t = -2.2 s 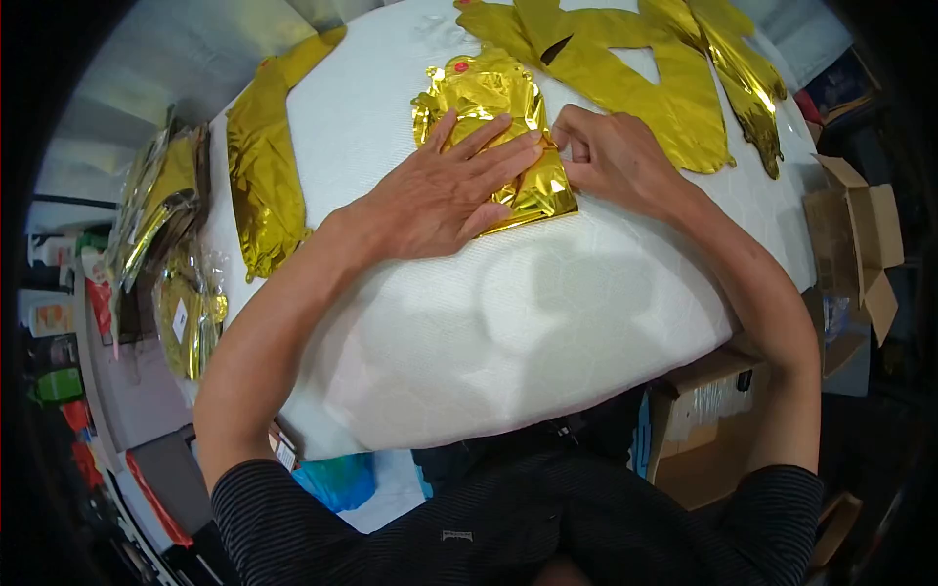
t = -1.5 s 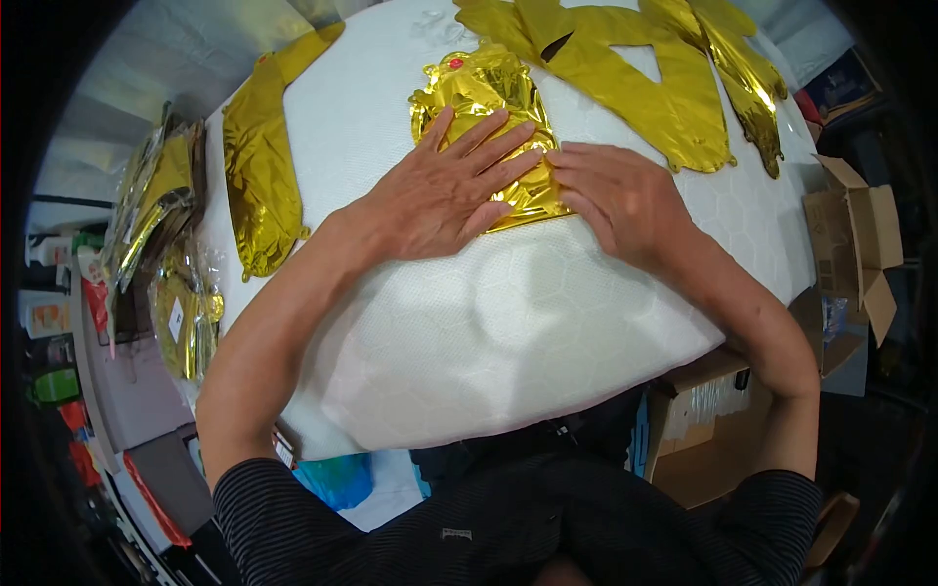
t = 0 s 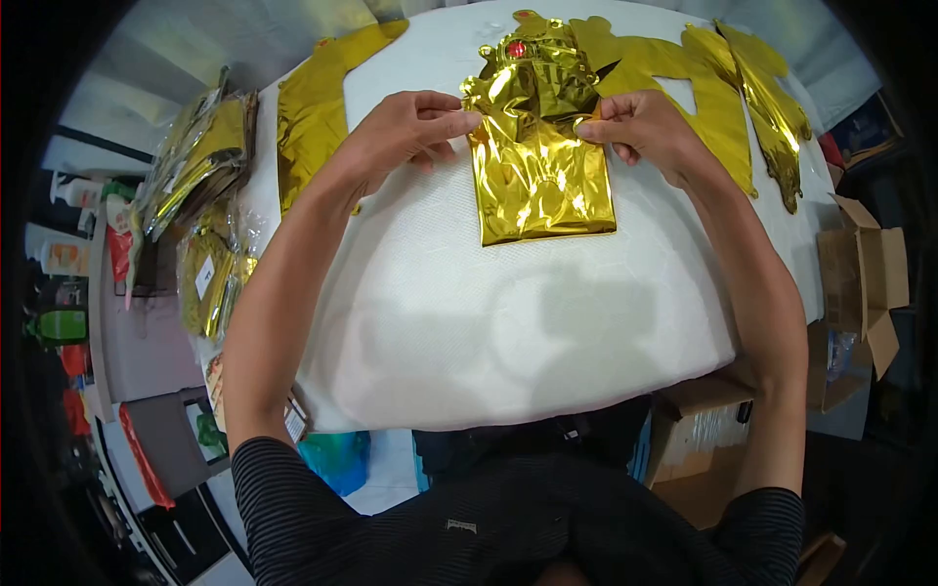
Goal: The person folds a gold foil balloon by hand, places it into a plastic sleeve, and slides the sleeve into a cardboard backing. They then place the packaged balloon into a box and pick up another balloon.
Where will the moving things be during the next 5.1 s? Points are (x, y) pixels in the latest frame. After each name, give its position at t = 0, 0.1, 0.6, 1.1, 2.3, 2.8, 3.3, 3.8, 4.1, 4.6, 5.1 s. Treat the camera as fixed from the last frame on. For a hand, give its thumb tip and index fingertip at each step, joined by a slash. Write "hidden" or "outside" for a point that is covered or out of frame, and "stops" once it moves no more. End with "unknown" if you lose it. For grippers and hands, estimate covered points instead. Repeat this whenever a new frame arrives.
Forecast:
gold foil balloon: (538, 146) (538, 145) (533, 152) (522, 159) (556, 382) (559, 383) (561, 360) (559, 348) stops
left hand: (480, 115)/(463, 116) (483, 118)/(468, 126) (475, 142)/(470, 156) (467, 139)/(468, 152) (494, 416)/(522, 400) (497, 419)/(514, 406) (499, 409)/(516, 388) (510, 383)/(500, 339) (508, 378)/(500, 334) (509, 376)/(494, 328) (508, 374)/(502, 326)
right hand: (577, 129)/(605, 137) (579, 130)/(608, 138) (575, 136)/(606, 144) (558, 137)/(588, 150) (628, 380)/(621, 382) (618, 394)/(611, 391) (625, 390)/(627, 389) (614, 376)/(634, 380) (620, 371)/(634, 381) (619, 369)/(633, 379) (618, 359)/(633, 369)

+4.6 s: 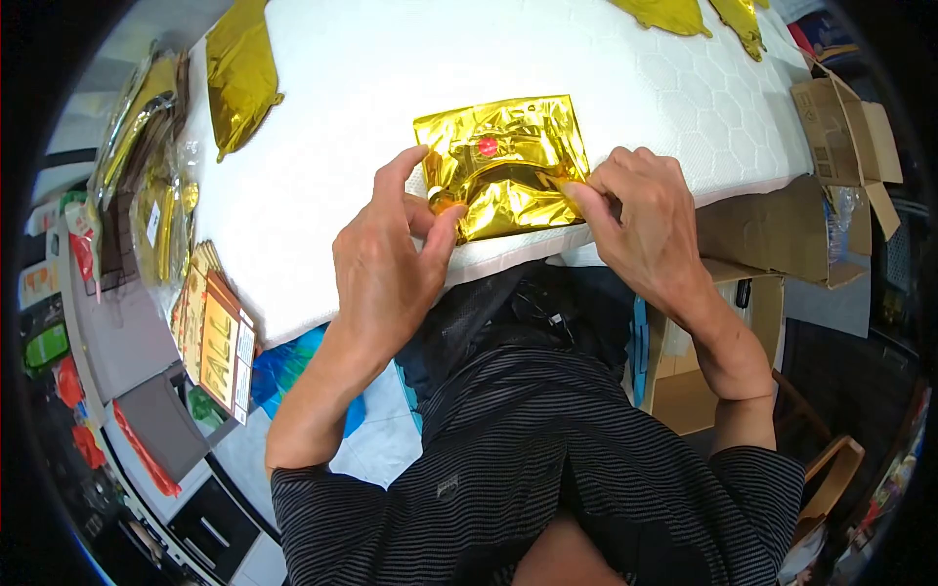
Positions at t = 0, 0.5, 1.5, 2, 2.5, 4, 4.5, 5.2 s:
gold foil balloon: (503, 167) (501, 164) (518, 166) (524, 168) (523, 167) (526, 165) (513, 167) (509, 168)
left hand: (451, 214)/(420, 155) (449, 212)/(429, 152) (523, 222)/(564, 146) (518, 211)/(559, 149) (519, 204)/(556, 147) (516, 196)/(564, 156) stops
right hand: (582, 190)/(603, 200) (578, 178)/(601, 191) (575, 175)/(599, 185) (617, 177)/(619, 175) (594, 249)/(593, 195) (607, 230)/(607, 204) (563, 254)/(555, 198) (510, 295)/(493, 256)

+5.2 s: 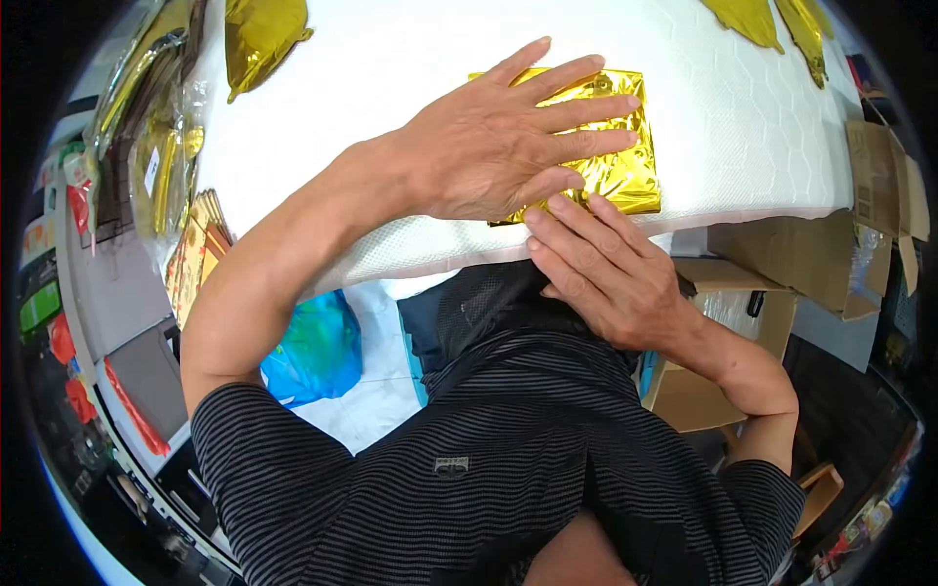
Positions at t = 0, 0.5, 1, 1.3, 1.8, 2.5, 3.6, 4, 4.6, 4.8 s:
gold foil balloon: (575, 144) (573, 142) (571, 146) (575, 141) (579, 121) (652, 152) (654, 235) (647, 242) (652, 248) (660, 243)
left hand: (569, 176)/(633, 142) (575, 171)/(636, 143) (575, 171)/(633, 138) (579, 172)/(630, 122) (578, 231)/(611, 172) (614, 144)/(596, 152) (635, 191)/(622, 206) (627, 203)/(610, 218) (636, 216)/(613, 224) (603, 251)/(592, 245)
right hand: (554, 282)/(544, 239) (521, 281)/(501, 249) (614, 233)/(596, 207) (618, 233)/(593, 192) (634, 221)/(622, 183) (739, 151)/(721, 113) (673, 249)/(664, 203) (662, 271)/(654, 223) (660, 245)/(663, 218) (667, 239)/(668, 215)

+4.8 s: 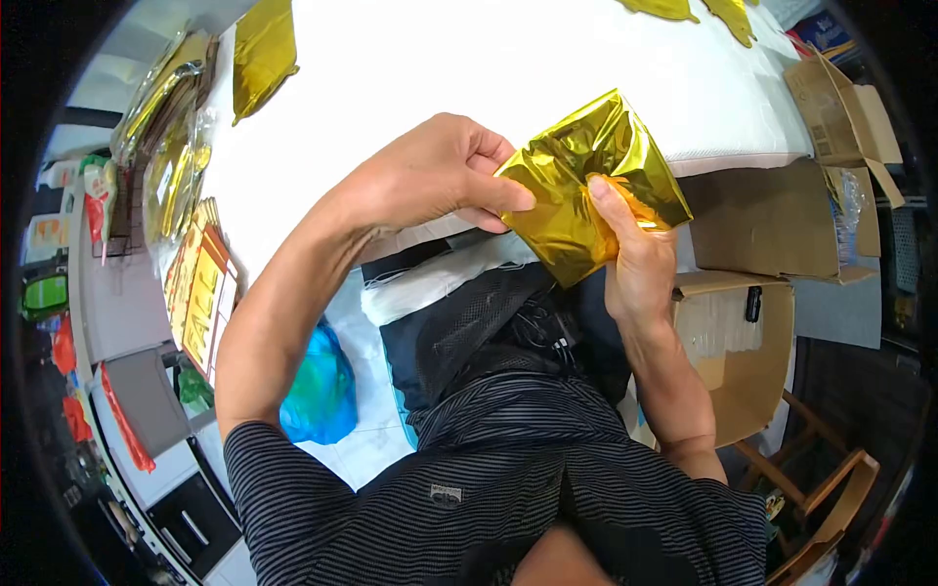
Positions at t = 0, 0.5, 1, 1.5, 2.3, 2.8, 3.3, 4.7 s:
gold foil balloon: (589, 188) (582, 195) (561, 224) (563, 239) (442, 267) (385, 273) (381, 260) hidden
cardboard backing card printed FALL: (207, 300) (207, 300) (207, 300) (207, 300) (207, 300) (208, 307) (216, 303) (496, 120)
left hand: (529, 198)/(522, 200) (530, 197)/(516, 198) (572, 127)/(555, 138) (567, 171)/(552, 180) (254, 227)/(257, 207) (191, 292)/(169, 279) (193, 288)/(174, 289) (423, 82)/(393, 71)
right hand: (597, 184)/(596, 165) (593, 195)/(595, 168) (564, 221)/(561, 192) (561, 246)/(558, 221) (454, 268)/(465, 246) (388, 267)/(392, 255) (383, 249)/(386, 241) unknown

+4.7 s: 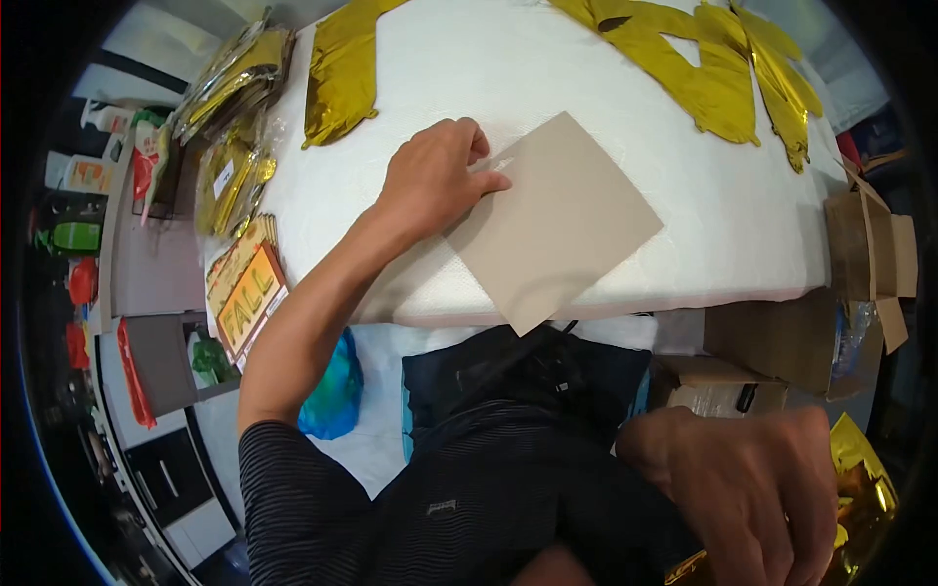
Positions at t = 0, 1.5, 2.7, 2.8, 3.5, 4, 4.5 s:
gold foil balloon: (857, 505) (607, 239) (680, 216) (681, 214) (723, 249) (704, 250) (688, 260)
cardboard backing card printed FALL: (553, 223) (542, 232) (547, 179) (547, 179) (547, 179) (547, 179) (571, 209)
small white ribbon coil: hidden outside outside outside (542, 154) (552, 174) (552, 174)
left hand: (497, 177)/(470, 154) (534, 179)/(515, 156) outside outside (537, 163)/(532, 149) (530, 143)/(523, 127) (531, 164)/(517, 127)
right hand: (811, 564)/(803, 567) (616, 244)/(627, 194) (692, 216)/(684, 196) (692, 217)/(686, 192) (732, 262)/(726, 225) (716, 267)/(711, 236) (708, 272)/(712, 245)

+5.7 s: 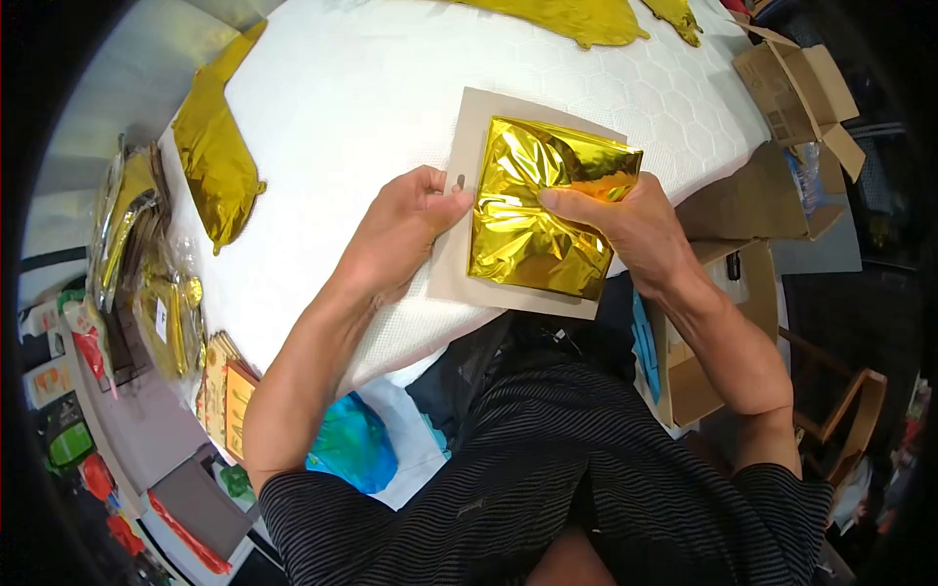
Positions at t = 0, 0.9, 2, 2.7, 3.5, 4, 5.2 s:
gold foil balloon: (547, 205) (550, 203) (559, 204) (583, 224) (605, 201) (588, 226) (604, 224)
cardboard backing card printed FALL: (531, 202) (529, 204) (540, 201) (562, 216) (590, 196) (569, 222) (587, 220)
left hand: (468, 193)/(465, 198) (525, 197)/(508, 188) (542, 196)/(526, 183) (569, 215)/(549, 198) (508, 248)/(528, 213) (531, 202)/(521, 166) (582, 211)/(541, 140)
right hand: (544, 202)/(545, 186) (550, 200)/(549, 187) (596, 217)/(581, 199) (616, 224)/(586, 205) (616, 219)/(608, 192) (603, 240)/(591, 210) (620, 238)/(605, 209)

